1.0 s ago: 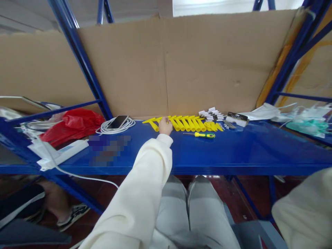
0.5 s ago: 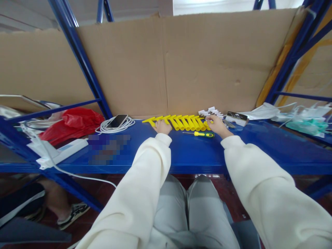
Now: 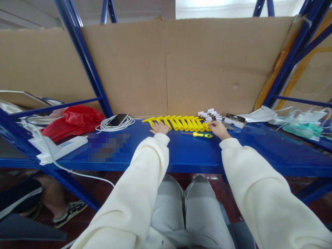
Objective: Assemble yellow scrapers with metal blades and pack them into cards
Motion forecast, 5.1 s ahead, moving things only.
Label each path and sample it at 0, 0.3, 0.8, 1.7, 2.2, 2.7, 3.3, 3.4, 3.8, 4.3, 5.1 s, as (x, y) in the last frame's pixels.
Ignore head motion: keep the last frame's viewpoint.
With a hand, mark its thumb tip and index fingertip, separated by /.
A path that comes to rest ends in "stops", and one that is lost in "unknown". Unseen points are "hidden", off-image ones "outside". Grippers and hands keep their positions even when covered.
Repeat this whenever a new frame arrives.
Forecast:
yellow scraper handle: (151, 123) (151, 123) (152, 123) (152, 113) (156, 106) (163, 113) (167, 113) (168, 113) (176, 121) (177, 126) (176, 127)
left hand: (165, 126)/(162, 122) (162, 125)/(158, 123) (156, 126)/(155, 124) (160, 121)/(151, 116) (161, 118)/(157, 114) (166, 116)/(164, 114) (169, 115)/(167, 112) (168, 115)/(166, 111) (174, 124)/(176, 119) (180, 126)/(177, 124) (181, 128)/(180, 125)
right hand: (210, 126)/(206, 126) (210, 126)/(206, 126) (210, 126)/(206, 126) (209, 126)/(206, 126) (210, 127)/(206, 126) (209, 127)/(206, 126) (209, 126)/(206, 126) (209, 126)/(206, 126) (209, 126)/(205, 126) (209, 126)/(205, 125) (225, 125)/(229, 125)

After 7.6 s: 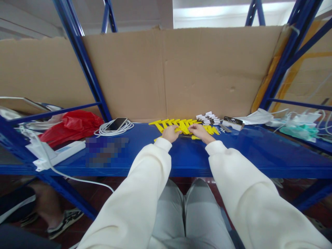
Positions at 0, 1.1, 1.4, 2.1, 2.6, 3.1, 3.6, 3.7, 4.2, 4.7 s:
metal scraper blade: (187, 127) (185, 126) (186, 126) (187, 126) (187, 127) (187, 127) (190, 131) (191, 131) stops
left hand: (180, 131)/(179, 127) (180, 132)/(181, 129) (181, 133)/(181, 129) (181, 133)/(181, 129) (182, 132)/(182, 128) (180, 132)/(182, 124) (183, 133)/(187, 128) (184, 134)/(189, 129) stops

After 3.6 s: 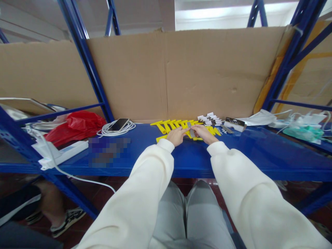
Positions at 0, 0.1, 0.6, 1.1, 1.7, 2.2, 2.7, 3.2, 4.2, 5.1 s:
yellow clamp plate: hidden hidden hidden hidden hidden hidden hidden hidden (216, 125) (201, 120)
right hand: (190, 128)/(191, 130) (191, 127)/(192, 129) (189, 125)/(193, 128) (189, 125)/(193, 128) (189, 124)/(192, 127) (218, 133)/(219, 129) (220, 131)/(218, 130) (219, 132)/(218, 130) (221, 125)/(220, 124) (196, 116)/(199, 119)

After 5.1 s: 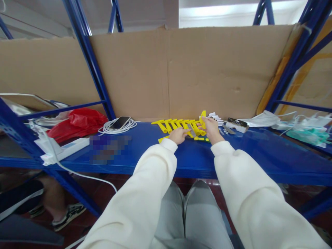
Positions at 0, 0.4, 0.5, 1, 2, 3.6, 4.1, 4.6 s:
yellow clamp plate: (203, 120) (198, 124) (198, 123) (193, 130) (193, 132) (193, 134) stops
right hand: (198, 116)/(201, 119) (195, 123)/(198, 123) (194, 122)/(198, 124) (189, 126)/(194, 129) (189, 128)/(195, 131) (224, 133)/(224, 131) unknown

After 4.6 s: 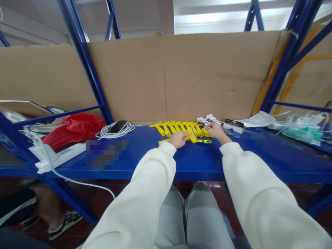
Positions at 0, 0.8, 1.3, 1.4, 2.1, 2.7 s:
right hand: (206, 128)/(205, 130) (192, 131)/(191, 132) (192, 130)/(191, 130) (192, 130)/(192, 128) (189, 133)/(187, 129) (188, 133)/(188, 127)

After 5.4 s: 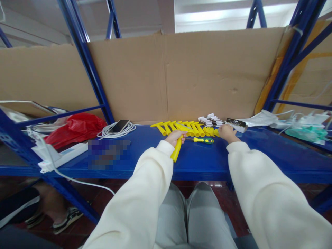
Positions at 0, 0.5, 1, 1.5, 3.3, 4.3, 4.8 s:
yellow and green screwdriver: (202, 140) (202, 140) (202, 140) (202, 140) (200, 136) (205, 122) (204, 123)
right hand: (217, 129)/(215, 129) (191, 128)/(189, 130) (189, 129)/(189, 131) (188, 128)/(188, 124) (199, 138)/(202, 135) (202, 119)/(206, 119) (202, 119)/(207, 120)

